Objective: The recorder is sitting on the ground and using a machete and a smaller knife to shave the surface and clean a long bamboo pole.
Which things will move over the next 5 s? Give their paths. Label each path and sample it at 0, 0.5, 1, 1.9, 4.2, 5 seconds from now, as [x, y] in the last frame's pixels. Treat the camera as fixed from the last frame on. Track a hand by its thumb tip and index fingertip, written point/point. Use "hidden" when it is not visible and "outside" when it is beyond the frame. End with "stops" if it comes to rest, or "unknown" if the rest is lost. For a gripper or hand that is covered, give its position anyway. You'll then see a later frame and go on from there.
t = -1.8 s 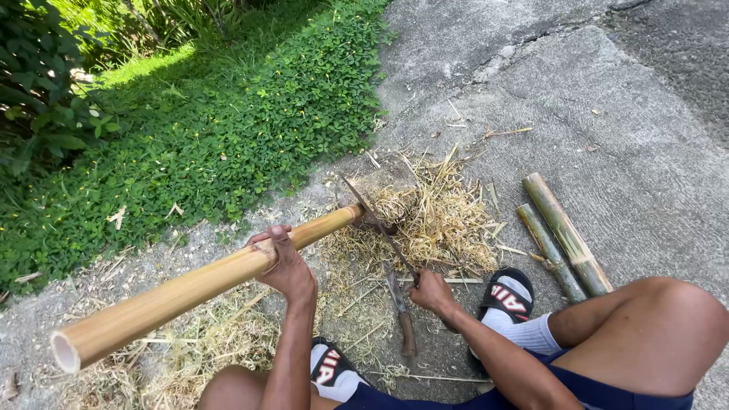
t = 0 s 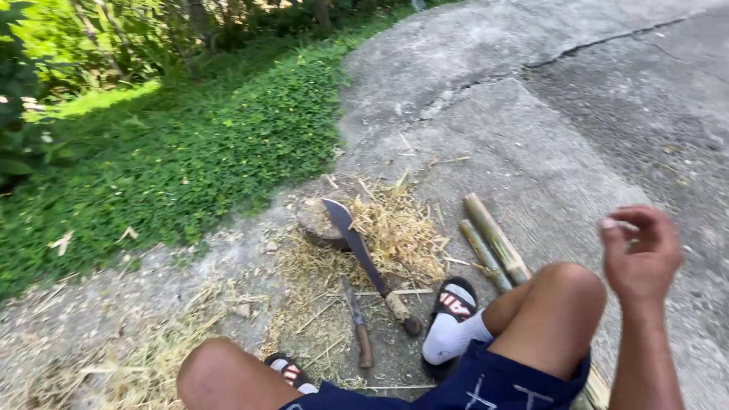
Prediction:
long green-yellow bamboo pole: [513, 264] [528, 281] [528, 272] [335, 185] [323, 237] [462, 158]
right hand: [607, 224]/[618, 226] [602, 407]/[633, 405] [600, 387]/[609, 384] [433, 218]/[427, 181] [408, 182]/[400, 183] [527, 203]/[547, 173]

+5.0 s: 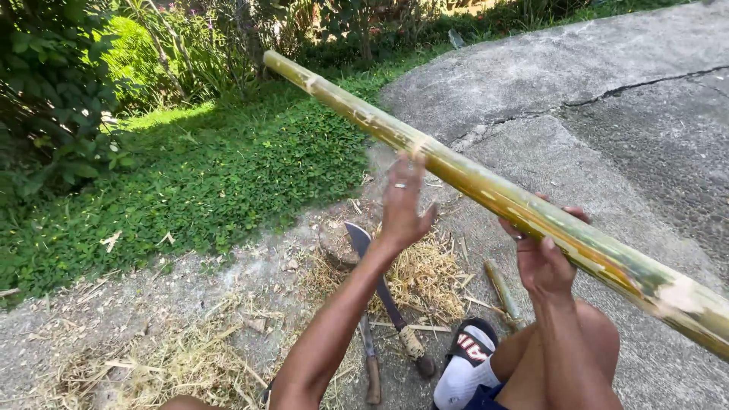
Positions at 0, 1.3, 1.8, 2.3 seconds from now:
machete with wrapped handle: [388, 302] [388, 290] stops
right hand: [545, 240]/[568, 212] [395, 331]/[408, 303] [391, 305]/[389, 304] [398, 295]/[398, 302]

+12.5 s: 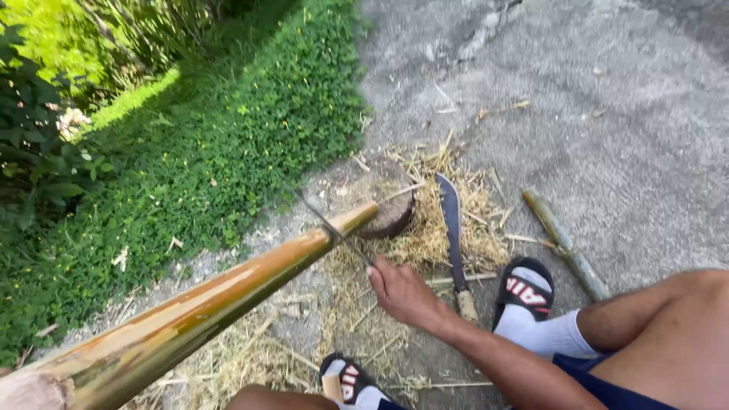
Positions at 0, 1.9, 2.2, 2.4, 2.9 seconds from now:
small knife with wooden handle: [362, 255] [353, 247] [401, 241] [408, 236] [345, 281]
right hand: [370, 264]/[373, 273] [369, 267]/[368, 272] [403, 241]/[403, 254] [417, 249]/[416, 259] [365, 280]/[367, 297]

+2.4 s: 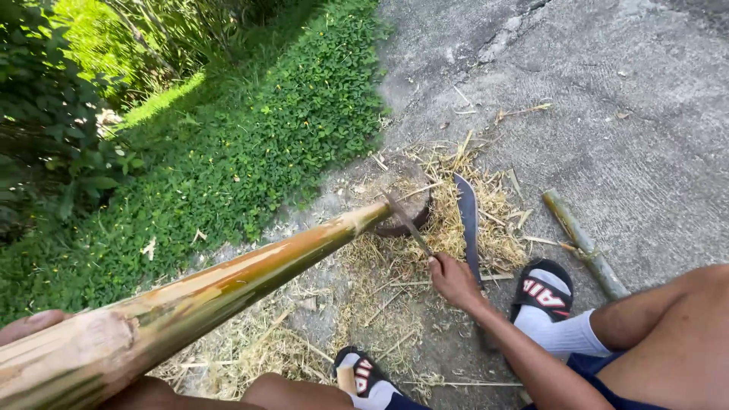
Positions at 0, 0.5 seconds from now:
small knife with wooden handle: [425, 247] [362, 286]
right hand: [433, 261]/[432, 270] [381, 287]/[383, 305]

